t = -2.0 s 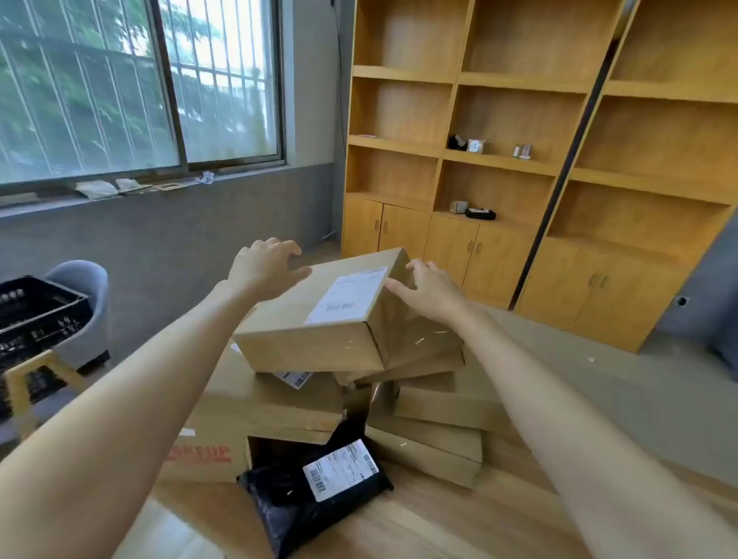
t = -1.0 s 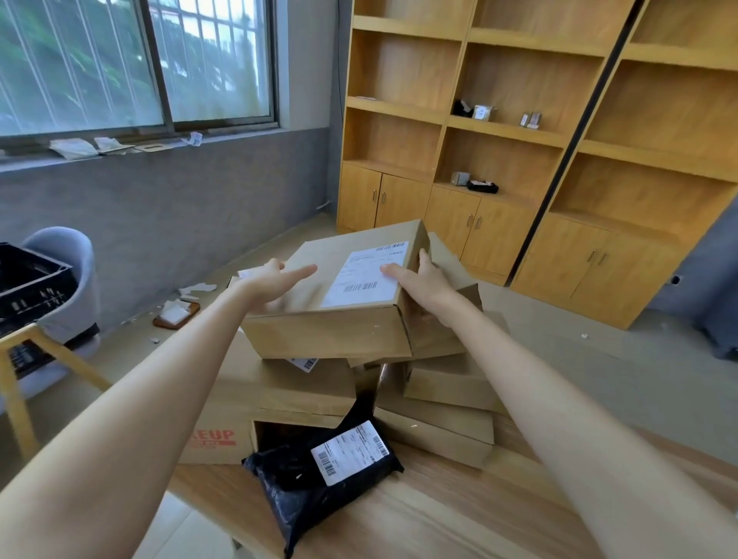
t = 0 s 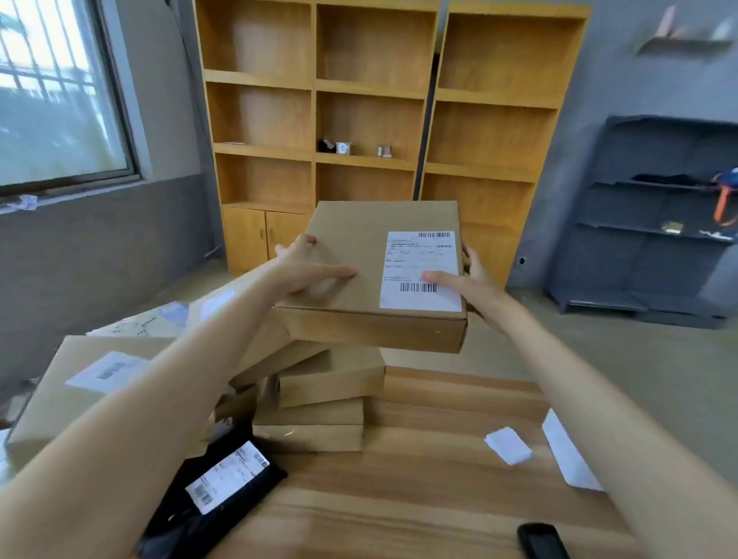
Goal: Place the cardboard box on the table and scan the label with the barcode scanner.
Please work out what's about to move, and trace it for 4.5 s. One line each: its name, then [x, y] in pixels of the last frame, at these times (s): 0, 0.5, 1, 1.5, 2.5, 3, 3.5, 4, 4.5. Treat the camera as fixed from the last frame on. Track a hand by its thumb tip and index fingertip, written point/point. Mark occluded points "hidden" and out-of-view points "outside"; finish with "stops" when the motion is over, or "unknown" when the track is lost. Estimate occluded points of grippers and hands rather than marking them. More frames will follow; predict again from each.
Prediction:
flat cardboard box with shipping label: [378, 271] [465, 378] [449, 453] [431, 474] [428, 480] stops
black handheld barcode scanner: [544, 545] [544, 545] [544, 545] [544, 545] [544, 545] outside [563, 551] [531, 531] outside
left hand: [357, 267]/[315, 237] [448, 388]/[406, 344] [432, 476]/[391, 422] [417, 499]/[377, 447] [409, 505]/[376, 454] stops
right hand: [421, 279]/[457, 244] [504, 408]/[532, 358] [485, 489]/[494, 446] [465, 509]/[475, 464] [528, 534]/[553, 507] outside outside/[526, 553] [506, 553]/[490, 533] outside

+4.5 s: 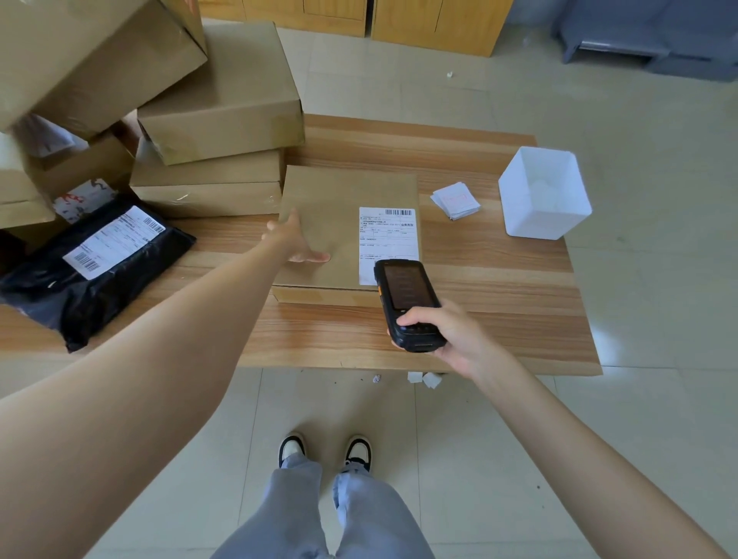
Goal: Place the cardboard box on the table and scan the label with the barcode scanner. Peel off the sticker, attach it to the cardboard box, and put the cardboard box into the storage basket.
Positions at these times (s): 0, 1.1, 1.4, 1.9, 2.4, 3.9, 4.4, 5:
black handheld barcode scanner: [409, 304] [421, 301] [461, 289] [460, 304] [462, 309] stops
left hand: [331, 259]/[291, 212] [329, 258]/[277, 226] [331, 257]/[279, 224] [337, 258]/[292, 231] [328, 256]/[286, 230] [416, 186]/[402, 167] [439, 180]/[427, 168] [436, 180]/[425, 169]
right hand: [394, 327]/[391, 305] [404, 324]/[408, 302] [439, 304]/[458, 283] [438, 324]/[463, 299] [444, 335]/[470, 307] [470, 207]/[485, 188] [456, 208]/[475, 195] [467, 197]/[471, 191]

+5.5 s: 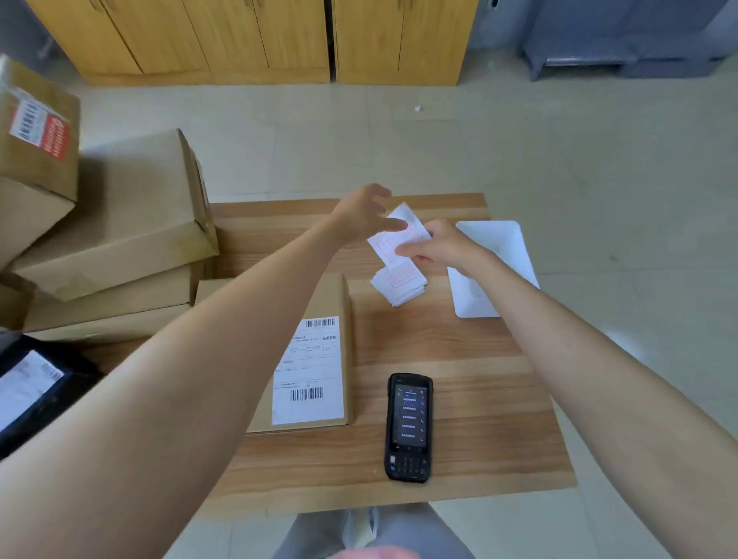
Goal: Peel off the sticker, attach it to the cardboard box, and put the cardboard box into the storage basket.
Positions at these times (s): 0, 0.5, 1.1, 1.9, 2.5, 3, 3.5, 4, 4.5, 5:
white sticker with red print: [399, 236] [378, 249] [350, 252] [368, 268] [363, 263] [363, 261] [362, 262] [358, 264] [363, 256] [357, 241]
left hand: [405, 226]/[391, 200] [375, 222]/[373, 224] [333, 240]/[331, 233] [342, 252]/[342, 242] [342, 242]/[337, 232] [344, 237]/[339, 230] [345, 227]/[345, 226] [348, 229]/[346, 228] [346, 218]/[346, 218] [345, 204]/[342, 205]
right hand: [400, 254]/[407, 252] [379, 213]/[378, 213] [360, 225]/[361, 230] [340, 235]/[352, 249] [348, 228]/[347, 238] [345, 226]/[345, 237] [345, 225]/[347, 238] [352, 230]/[349, 239] [357, 225]/[358, 237] [379, 246]/[371, 256]

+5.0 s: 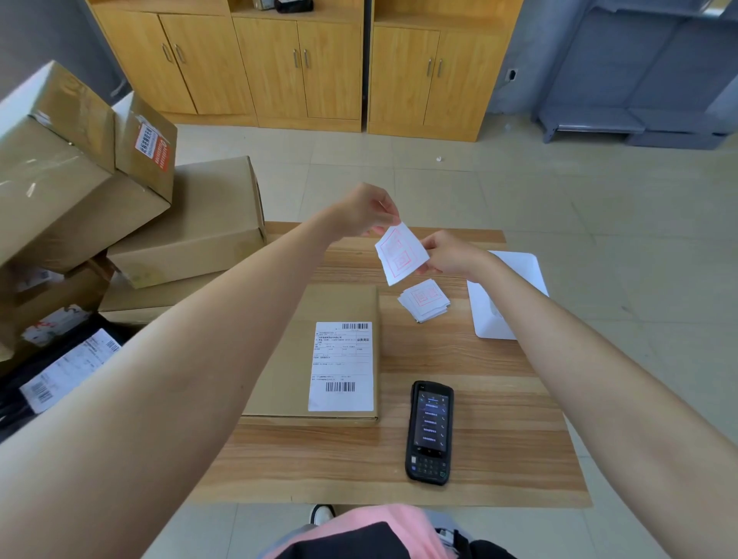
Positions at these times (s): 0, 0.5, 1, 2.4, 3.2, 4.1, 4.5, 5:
white sticker with red print: [400, 252] [400, 244] [398, 237] [479, 258] [459, 264] [367, 283] [292, 329] [270, 375]
translucent sticker backing: hidden [403, 264] [399, 266] [529, 292] [510, 291] [512, 299] hidden hidden
left hand: [395, 220]/[394, 220] [395, 214]/[395, 213] [390, 206]/[388, 205] [450, 241]/[453, 238] [431, 251]/[432, 248] [345, 276]/[342, 265] [279, 322]/[274, 309] [262, 372]/[258, 356]
right hand: [418, 259]/[409, 268] [409, 270]/[407, 274] [415, 279]/[417, 287] [554, 290]/[553, 296] [525, 299]/[520, 301] [390, 281]/[396, 281] [319, 320]/[324, 317] [301, 363]/[302, 363]

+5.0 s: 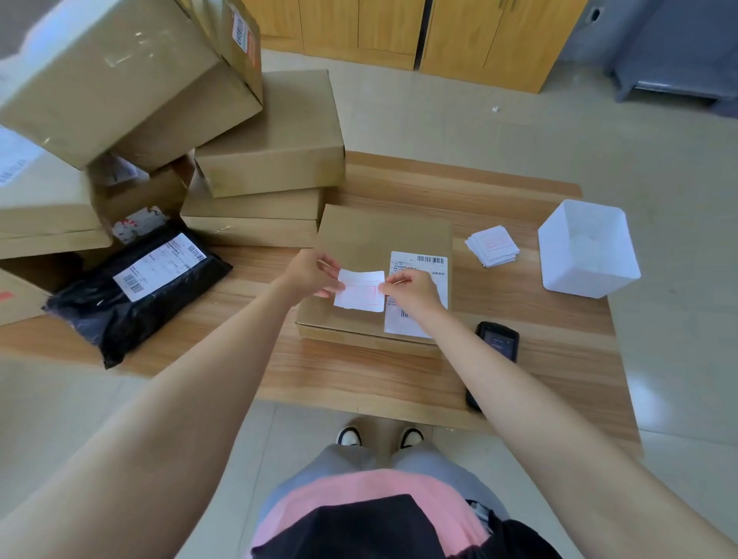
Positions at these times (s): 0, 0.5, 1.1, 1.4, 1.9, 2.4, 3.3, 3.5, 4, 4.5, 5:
flat cardboard box with shipping label: [376, 277] [376, 277] [376, 277] [376, 277] [376, 277] [376, 277] [378, 273] [378, 272] [382, 270] [380, 286] [247, 390]
white sticker with red print: [360, 290] [354, 300] [356, 303] [354, 303] [355, 299] [355, 299] [355, 299] [355, 299] [362, 305] [387, 347] [275, 480]
left hand: [341, 290]/[338, 274] [336, 301]/[337, 283] [343, 294]/[331, 270] [339, 285]/[323, 264] [340, 314]/[343, 280] [325, 313]/[330, 284] [349, 275]/[328, 279] [350, 274]/[327, 279] [350, 279]/[328, 280] [353, 311]/[323, 316] [223, 454]/[201, 459]
right hand: [381, 287]/[384, 286] [376, 298]/[375, 295] [379, 301]/[379, 307] [374, 288]/[391, 276] [350, 313]/[355, 283] [366, 315]/[377, 289] [422, 283]/[440, 297] [417, 286]/[435, 297] [417, 289]/[426, 292] [431, 299]/[434, 292] [311, 379]/[316, 361]

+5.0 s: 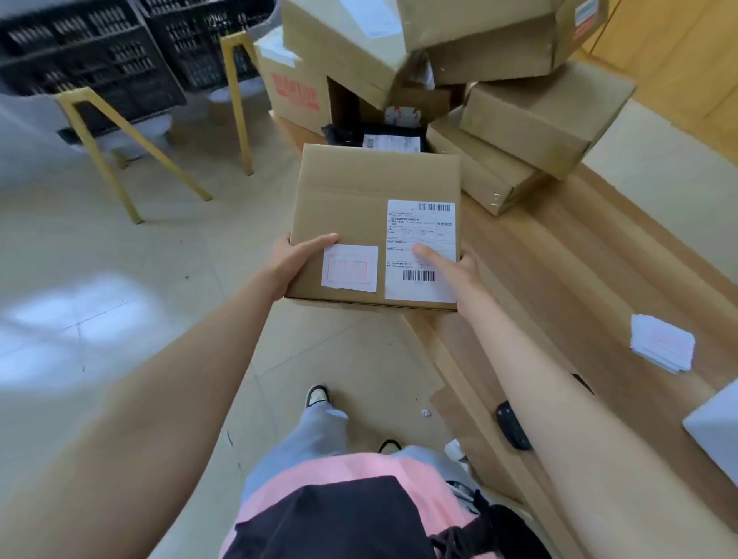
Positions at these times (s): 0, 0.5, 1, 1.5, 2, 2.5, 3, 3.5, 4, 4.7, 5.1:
flat cardboard box with shipping label: [375, 226] [219, 187] [110, 141] [68, 82] [45, 37] outside outside outside [24, 7] [61, 63] [72, 78]
white sticker with red print: [349, 267] [206, 230] [101, 180] [68, 118] [48, 71] outside outside outside [15, 19] [51, 72] [61, 86]
left hand: [338, 236]/[323, 239] [189, 206]/[179, 219] [79, 158]/[83, 178] [38, 97]/[40, 122] [18, 51]/[22, 79] outside outside outside [6, 13]/[5, 33] [41, 67]/[35, 86] [54, 85]/[41, 97]
right hand: [413, 247]/[425, 246] [263, 196]/[278, 188] [154, 144]/[171, 141] [105, 81]/[137, 89] [77, 35]/[110, 47] [19, 5]/[56, 19] outside/[33, 2] outside [45, 8]/[67, 17] [80, 63]/[97, 68] [87, 81]/[102, 87]

